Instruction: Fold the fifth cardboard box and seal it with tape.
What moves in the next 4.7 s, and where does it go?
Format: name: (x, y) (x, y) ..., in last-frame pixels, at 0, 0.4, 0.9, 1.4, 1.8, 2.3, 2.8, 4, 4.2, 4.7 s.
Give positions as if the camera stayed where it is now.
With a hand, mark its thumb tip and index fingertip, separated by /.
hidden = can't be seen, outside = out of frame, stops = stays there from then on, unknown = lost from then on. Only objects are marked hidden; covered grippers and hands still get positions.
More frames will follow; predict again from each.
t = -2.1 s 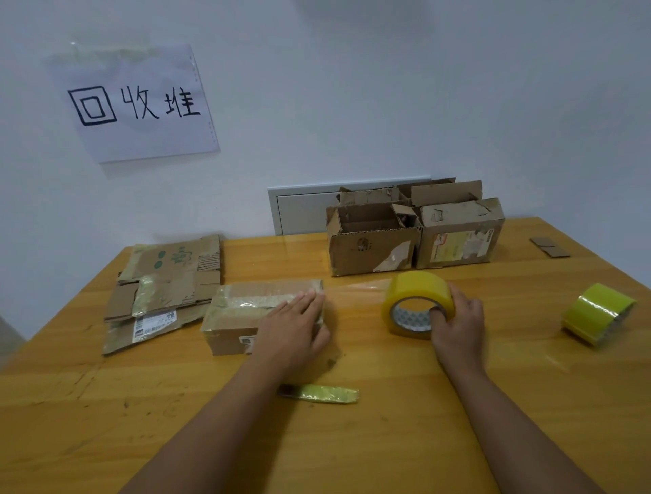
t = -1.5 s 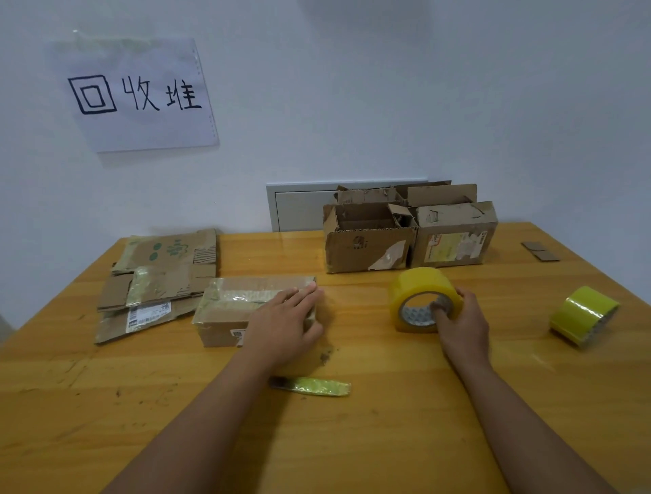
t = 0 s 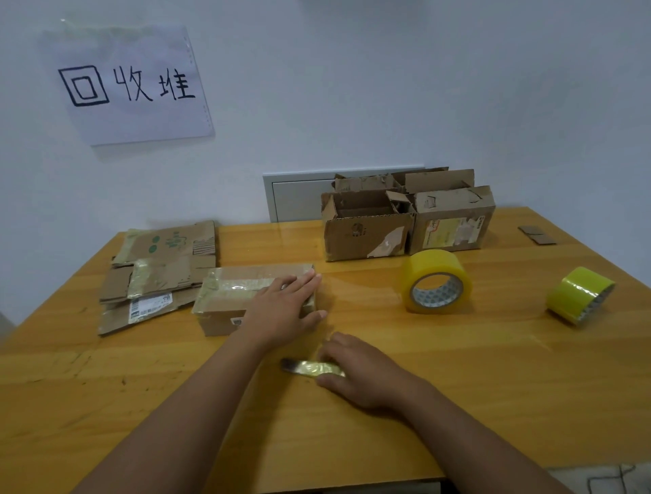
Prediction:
small taped cardboard box: (253, 297) (252, 297) (252, 296) (253, 296) (252, 297) (252, 297) (253, 298) (244, 294) (244, 294) (251, 280)
yellow-green utility knife: (319, 369) (361, 302) (344, 295) (337, 305) (332, 305) (326, 311) (352, 349) (342, 349) stops
left hand: (324, 306)/(318, 267) (324, 302)/(320, 270) (322, 304)/(322, 278) (326, 313)/(323, 275) (324, 312)/(321, 276) (324, 317)/(322, 277) (319, 325)/(320, 277) (316, 320)/(313, 284) (314, 317)/(312, 285) (294, 328)/(303, 307)
right hand: (316, 378)/(316, 361) (357, 313)/(349, 290) (337, 295)/(335, 285) (335, 312)/(336, 288) (329, 316)/(328, 296) (327, 321)/(324, 302) (357, 354)/(357, 347) (325, 296)/(331, 298) (319, 300)/(332, 296) (311, 299)/(292, 276)

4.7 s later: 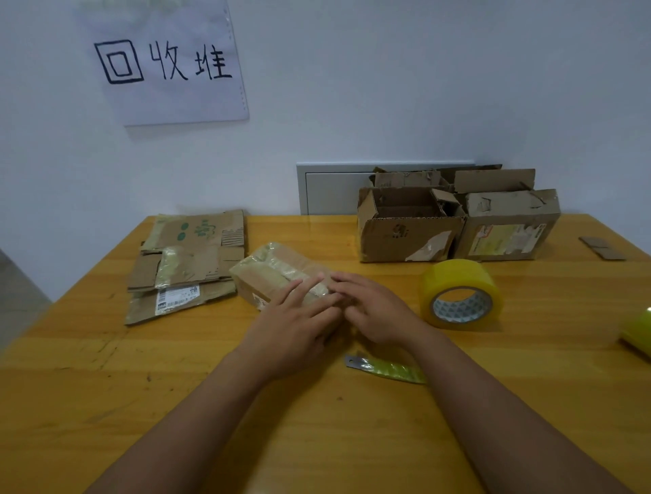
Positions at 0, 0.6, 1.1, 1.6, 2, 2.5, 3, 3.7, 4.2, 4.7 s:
small taped cardboard box: (284, 280) (292, 277) (295, 273) (302, 271) (305, 268) (295, 265) stops
large yellowish clear tape roll: (461, 293) (461, 293) (461, 293) (461, 293) (465, 300) (450, 294) (444, 294) (419, 293) (403, 289) (387, 278)
left hand: (329, 337)/(338, 314) (297, 314)/(293, 307) (297, 308)/(297, 303) (308, 307)/(304, 297) (304, 298)/(303, 296) (301, 293)/(300, 292) (302, 293)/(301, 292) (303, 290)/(303, 284) stops
right hand: (347, 305)/(327, 279) (313, 306)/(313, 297) (308, 302)/(312, 303) (377, 273)/(383, 244) (414, 294)/(424, 270) (405, 278)/(419, 266) (430, 258)/(434, 268) (393, 272)/(404, 266) (372, 277)/(383, 261) (361, 256)/(373, 241)

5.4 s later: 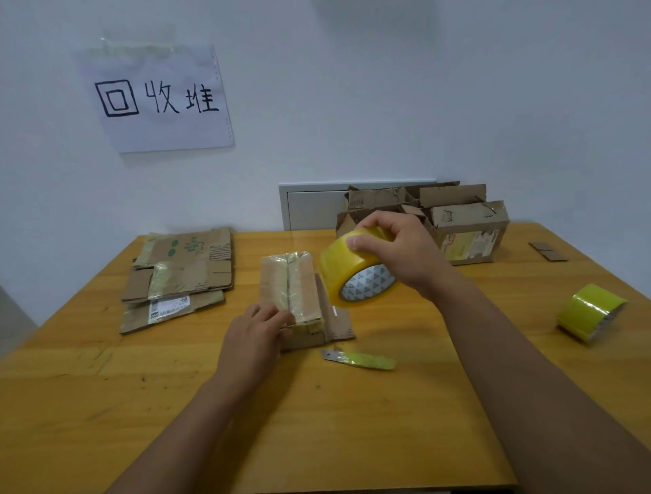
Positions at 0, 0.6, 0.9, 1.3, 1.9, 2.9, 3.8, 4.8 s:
small taped cardboard box: (296, 299) (283, 301) (283, 301) (283, 301) (283, 301) (287, 300) (273, 287) (278, 286)
large yellowish clear tape roll: (358, 267) (319, 269) (311, 269) (342, 294) (348, 312) (354, 323) (340, 312) (380, 300)
left hand: (286, 337)/(292, 325) (282, 288)/(295, 298) (278, 287)/(285, 295) (248, 300)/(252, 311) (246, 308)/(247, 327) (258, 334)/(268, 323) (279, 333)/(285, 308) (296, 330)/(296, 298)
right hand: (350, 239)/(354, 238) (322, 237)/(321, 239) (315, 239)/(314, 240) (320, 274)/(331, 264) (315, 291)/(329, 281) (324, 303)/(335, 292) (303, 303)/(319, 280) (393, 303)/(399, 273)

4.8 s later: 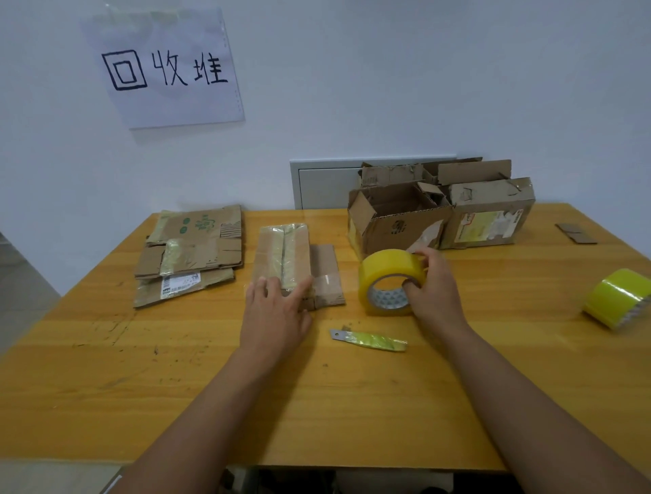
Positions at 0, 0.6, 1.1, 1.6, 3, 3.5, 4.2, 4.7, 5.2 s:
large yellowish clear tape roll: (392, 281) (441, 278) (427, 276) stops
yellow-green utility knife: (369, 340) (369, 340) (369, 340) (353, 333) (348, 308) (351, 323) (350, 356) (348, 346) (348, 346)
right hand: (405, 285)/(413, 253) (456, 279)/(469, 264) (396, 305)/(395, 296) (345, 340)/(345, 328) (346, 304)/(339, 296) (346, 317)/(333, 311) (349, 356)/(333, 344) (332, 268)/(324, 269) (337, 276)/(343, 287)

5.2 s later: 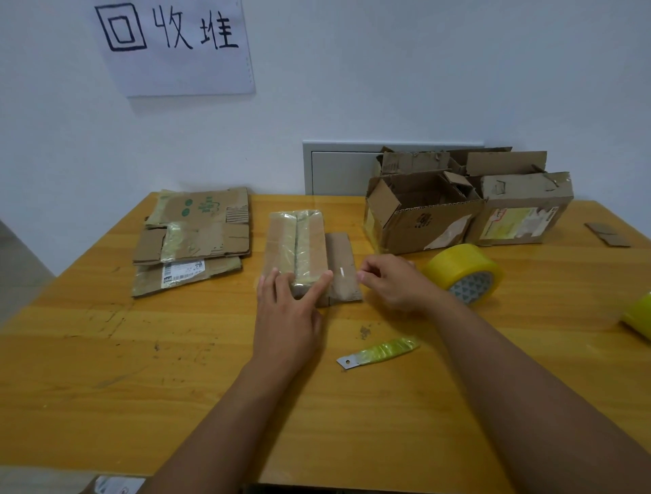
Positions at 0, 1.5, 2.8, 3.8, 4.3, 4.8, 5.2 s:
left hand: (311, 310)/(323, 271) (315, 308)/(321, 266) (300, 302)/(300, 274) (253, 282)/(261, 262) (261, 286)/(261, 265) (259, 293)/(257, 265) (268, 287)/(260, 263)
right hand: (356, 271)/(363, 284) (331, 264)/(334, 258) (343, 268)/(334, 254) (336, 287)/(325, 268) (318, 285)/(322, 270) (328, 292)/(337, 278) (321, 270)/(329, 296)

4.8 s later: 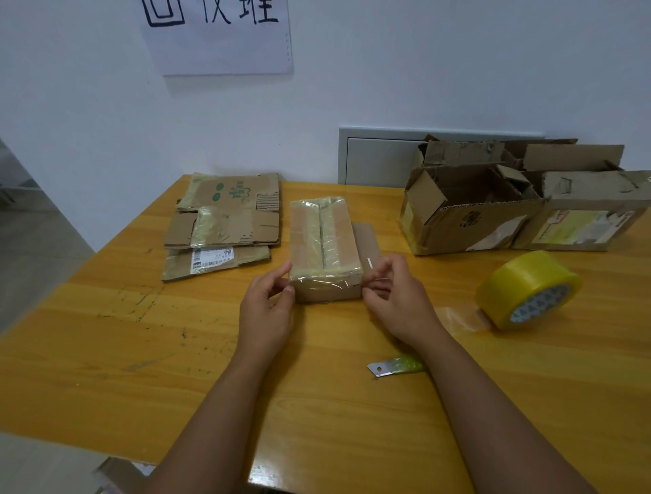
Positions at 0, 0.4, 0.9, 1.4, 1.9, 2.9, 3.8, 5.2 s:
small taped cardboard box: (325, 250) (326, 249) (327, 249) (327, 248) (329, 251) (325, 242) (324, 233) (335, 254)
left hand: (288, 287)/(288, 258) (298, 282)/(291, 257) (308, 282)/(301, 261) (320, 279)/(311, 272) (304, 285)/(313, 277) (315, 288)/(321, 285) (352, 252)/(268, 200) (328, 274)/(338, 270)
right hand: (361, 291)/(372, 278) (356, 268)/(363, 297) (356, 278)/(371, 290) (350, 281)/(349, 272) (362, 282)/(354, 264) (368, 276)/(365, 248) (339, 298)/(366, 234) (359, 288)/(378, 280)

